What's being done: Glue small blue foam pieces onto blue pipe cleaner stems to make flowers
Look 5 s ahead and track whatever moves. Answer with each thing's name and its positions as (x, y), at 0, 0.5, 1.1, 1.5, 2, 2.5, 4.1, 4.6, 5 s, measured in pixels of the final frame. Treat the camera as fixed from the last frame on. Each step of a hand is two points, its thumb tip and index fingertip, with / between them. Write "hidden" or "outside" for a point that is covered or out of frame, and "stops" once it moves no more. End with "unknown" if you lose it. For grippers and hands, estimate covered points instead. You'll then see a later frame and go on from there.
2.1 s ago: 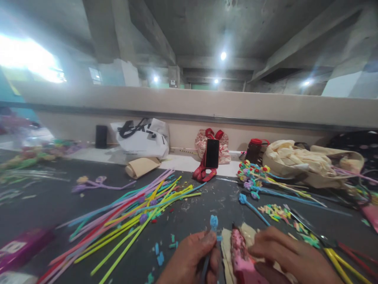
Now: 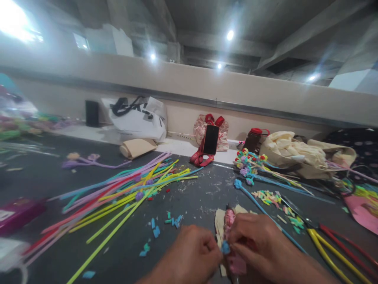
blue pipe cleaner flower: (225, 248) (224, 239) (223, 223) (210, 205) (206, 183) (208, 190) (173, 175) (179, 177) (175, 175)
left hand: (223, 255)/(219, 272) (224, 248)/(221, 259) (228, 236)/(212, 236) (215, 217)/(209, 221) (196, 197)/(199, 207) (209, 208)/(210, 207) (177, 186)/(178, 184) (183, 192)/(182, 187) (184, 189)/(181, 189)
right hand: (236, 246)/(237, 254) (240, 230)/(230, 232) (233, 229)/(231, 237) (218, 240)/(216, 248) (206, 210)/(202, 226) (214, 216)/(211, 231) unknown

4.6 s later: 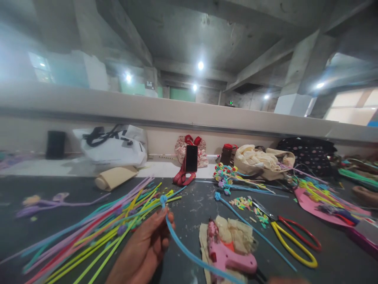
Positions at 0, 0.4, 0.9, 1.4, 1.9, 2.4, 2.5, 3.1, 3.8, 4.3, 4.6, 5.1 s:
blue pipe cleaner flower: (164, 201) (160, 200) (165, 202) (177, 208) (181, 210) (182, 210) (182, 209) (151, 194) (135, 190) (169, 203) (185, 212) (172, 205)
blue pipe cleaner flower: (217, 196) (217, 196) (217, 196) (217, 196) (217, 197) (214, 192) (213, 190) (205, 193) stops
left hand: (167, 214)/(167, 210) (168, 211)/(166, 211) (172, 212)/(169, 217) (179, 220)/(176, 228) (184, 220)/(182, 233) (184, 219)/(183, 235) (183, 219)/(182, 236) (152, 207)/(151, 211) (134, 201)/(135, 204) (168, 215)/(168, 222) (184, 224)/(187, 230) (172, 216)/(174, 218)

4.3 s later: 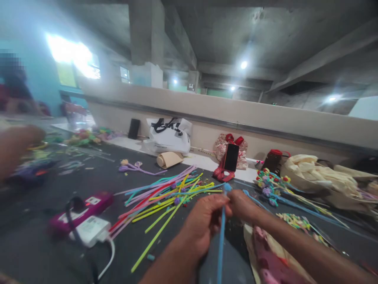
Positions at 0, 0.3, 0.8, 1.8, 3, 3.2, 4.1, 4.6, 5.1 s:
blue pipe cleaner flower: (227, 189) (238, 203) (226, 191) (203, 172) (235, 202) (234, 201) (238, 204) (241, 206) (237, 203)
left hand: (226, 198)/(226, 205) (239, 213)/(240, 220) (227, 201)/(227, 204) (204, 181)/(206, 182) (240, 211)/(239, 220) (240, 212)/(239, 219) (242, 214)/(240, 225) (243, 217)/(242, 229) (242, 215)/(241, 228)
right hand: (225, 204)/(221, 209) (228, 200)/(228, 202) (220, 192)/(219, 188) (200, 228)/(198, 230) (244, 213)/(244, 216) (242, 210)/(243, 214) (243, 213)/(246, 219) (246, 218)/(247, 223) (246, 213)/(245, 220)

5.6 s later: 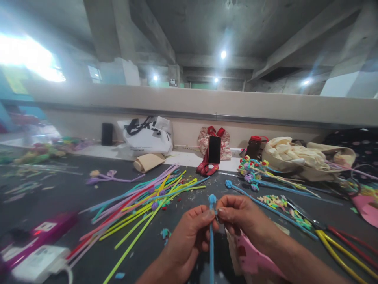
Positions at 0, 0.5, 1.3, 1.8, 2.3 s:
blue pipe cleaner flower: (212, 200) (209, 197) (221, 208) (222, 211) (227, 213)
pink hot glue gun: (250, 256) (250, 256) (250, 256) (251, 249) (285, 220)
small blue foam piece: (216, 212) (214, 208) (226, 222) hidden hidden
left hand: (215, 211)/(216, 221) (213, 210)/(212, 218) (225, 222)/(224, 233) (227, 222)/(224, 227) (231, 220)/(227, 225)
right hand: (217, 211)/(220, 218) (220, 205)/(224, 212) (270, 229)/(272, 237) (280, 269)/(272, 262) (287, 223)/(274, 220)

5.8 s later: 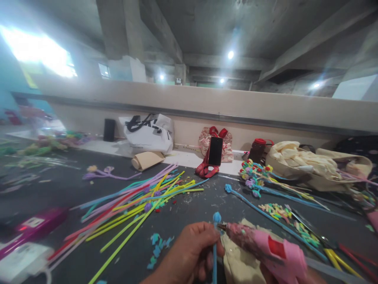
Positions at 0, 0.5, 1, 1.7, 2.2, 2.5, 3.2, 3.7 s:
blue pipe cleaner flower: (217, 219) (208, 207) (215, 212) (225, 225) (234, 242) (233, 248) stops
pink hot glue gun: hidden hidden (247, 265) (251, 283) stops
small blue foam piece: hidden (212, 218) (218, 227) (228, 239) hidden hidden hidden hidden
left hand: (221, 231)/(221, 250) (209, 218)/(210, 231) (216, 229)/(215, 238) (226, 238)/(225, 258) (234, 258)/(236, 274) (233, 265)/(232, 281) (229, 267)/outside (230, 260)/(227, 280)

